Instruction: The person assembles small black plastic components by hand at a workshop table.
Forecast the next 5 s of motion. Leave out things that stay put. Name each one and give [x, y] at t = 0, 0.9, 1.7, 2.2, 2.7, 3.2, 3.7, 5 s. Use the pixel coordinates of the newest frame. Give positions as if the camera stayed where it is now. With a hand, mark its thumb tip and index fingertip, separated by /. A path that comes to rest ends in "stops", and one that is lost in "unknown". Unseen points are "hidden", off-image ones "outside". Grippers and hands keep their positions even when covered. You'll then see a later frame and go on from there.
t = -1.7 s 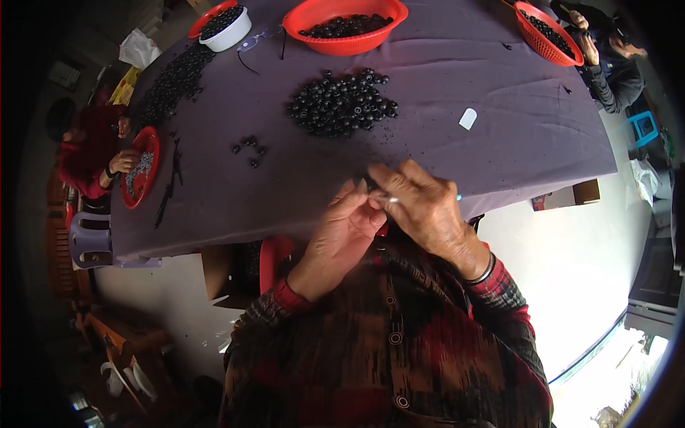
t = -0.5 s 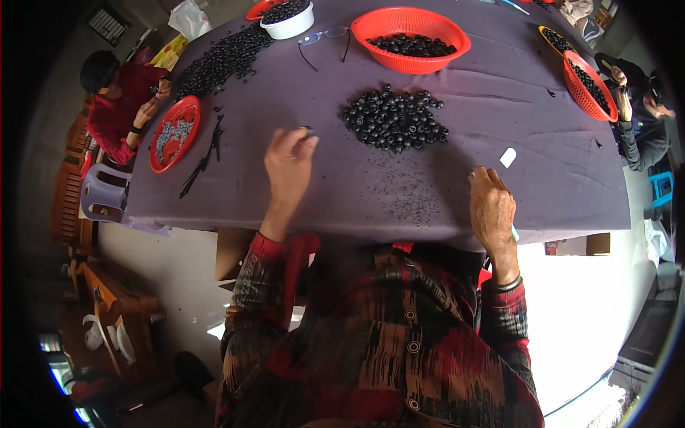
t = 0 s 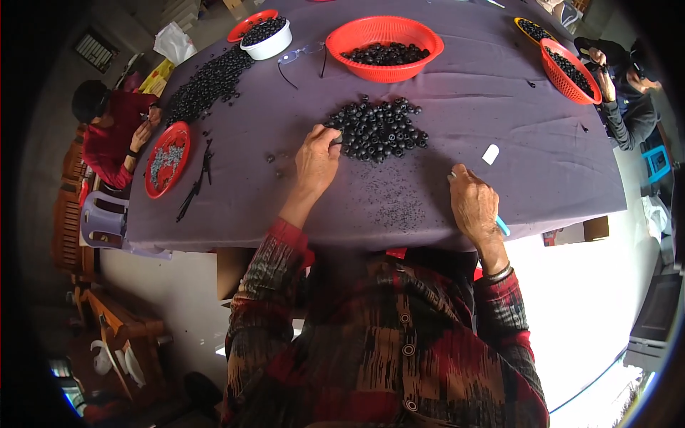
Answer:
white and blue craft knife: [479, 203] [479, 207] [435, 218] [428, 210] [417, 224] [417, 225] [415, 216] [456, 214]
small black plastic bead: [338, 140] [353, 156] [409, 216] [396, 209] [396, 211] [395, 212] [402, 215] [334, 163]
left hand: [335, 144]/[335, 134] [348, 159]/[349, 152] [396, 212]/[407, 206] [388, 209]/[396, 204] [381, 205]/[391, 200] [383, 208]/[390, 200] [392, 213]/[399, 206] [337, 168]/[333, 163]
right hand: [454, 178]/[460, 178] [452, 183]/[457, 181] [408, 225]/[405, 207] [431, 206]/[414, 210] [408, 235]/[405, 212] [407, 235]/[403, 217] [411, 226]/[405, 210] [434, 204]/[435, 199]

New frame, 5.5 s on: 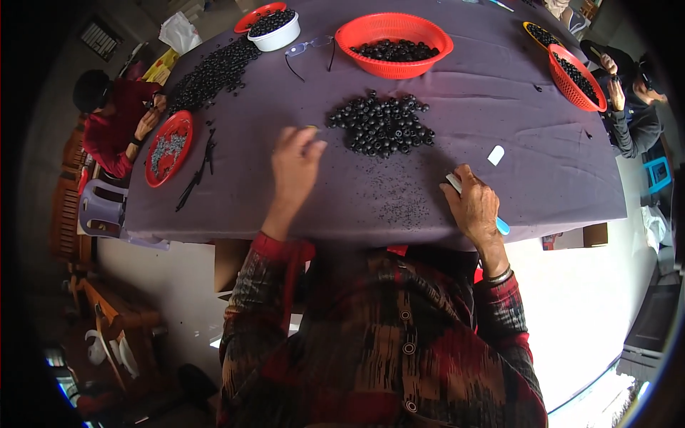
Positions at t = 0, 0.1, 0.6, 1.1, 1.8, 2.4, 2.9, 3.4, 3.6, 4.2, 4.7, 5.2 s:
white and blue craft knife: [475, 203] [475, 203] [474, 203] [431, 209] [428, 225] [416, 236] [416, 223] [424, 217] [424, 219] [427, 220] [424, 217] [442, 220]
small black plastic bead: hidden hidden [348, 146] [399, 198] [408, 211] [394, 197] [395, 199] [400, 203] [403, 207] [404, 210] [401, 209] [402, 199]
left hand: [317, 144]/[310, 131] [345, 150]/[341, 135] [348, 152]/[344, 139] [384, 186]/[396, 177] [401, 205]/[404, 198] [385, 193]/[388, 196] [385, 192]/[385, 197] [389, 198]/[391, 198] [390, 201]/[395, 199] [392, 204]/[396, 199] [391, 203]/[394, 196] [401, 208]/[403, 202]
right hand: [447, 186]/[460, 177] [446, 187]/[459, 177] [446, 187]/[458, 175] [409, 208]/[416, 184] [406, 219]/[411, 199] [408, 227]/[406, 198] [409, 219]/[410, 184] [419, 219]/[415, 210] [415, 222]/[413, 213] [418, 222]/[413, 214] [415, 218]/[409, 213] [411, 204]/[417, 205]

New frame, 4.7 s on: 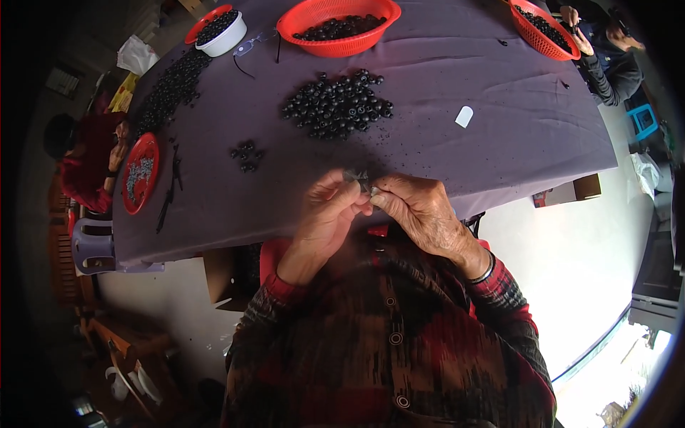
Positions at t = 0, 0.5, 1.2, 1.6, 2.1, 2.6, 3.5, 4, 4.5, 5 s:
white and blue craft knife: [390, 195] [414, 193] [402, 182] [403, 185] [395, 181] [399, 188] [399, 188] [398, 186] [462, 176] [457, 176]
small black plastic bead: [365, 189] [368, 178] [372, 192] [374, 196] [367, 183] [372, 184] [368, 180] [367, 179] [255, 151] [250, 148]
left hand: [353, 185]/[355, 178] [368, 188]/[369, 181] [368, 190]/[365, 173] [368, 193]/[368, 175] [358, 186]/[362, 170] [360, 189]/[363, 173] [359, 185]/[362, 179] [358, 183]/[360, 177] [261, 153]/[254, 147] [247, 150]/[240, 144]
right hand: [378, 197]/[373, 193] [376, 182]/[384, 182] [376, 194]/[369, 193] [376, 179]/[372, 186] [387, 187]/[386, 178] [375, 191]/[383, 183] [375, 185]/[382, 181] [372, 186]/[384, 181] [427, 148]/[437, 151] [425, 151]/[434, 151]

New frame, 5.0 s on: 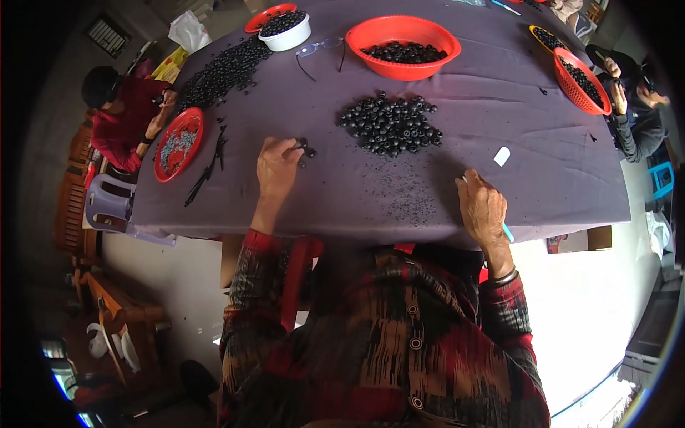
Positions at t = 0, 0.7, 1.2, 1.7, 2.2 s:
white and blue craft knife: [487, 209] [488, 207] [453, 187] [448, 206] [452, 210]
small black plastic bead: hidden [367, 143] [395, 176] [420, 204] [423, 213]
left hand: [296, 147]/[291, 140] [365, 149]/[363, 133] [384, 172]/[397, 170] [407, 194]/[418, 183] [415, 208]/[419, 195]
right hand: [462, 182]/[471, 183] [460, 183]/[468, 178] [447, 188]/[448, 186] [416, 214]/[413, 197] [429, 201]/[418, 204]

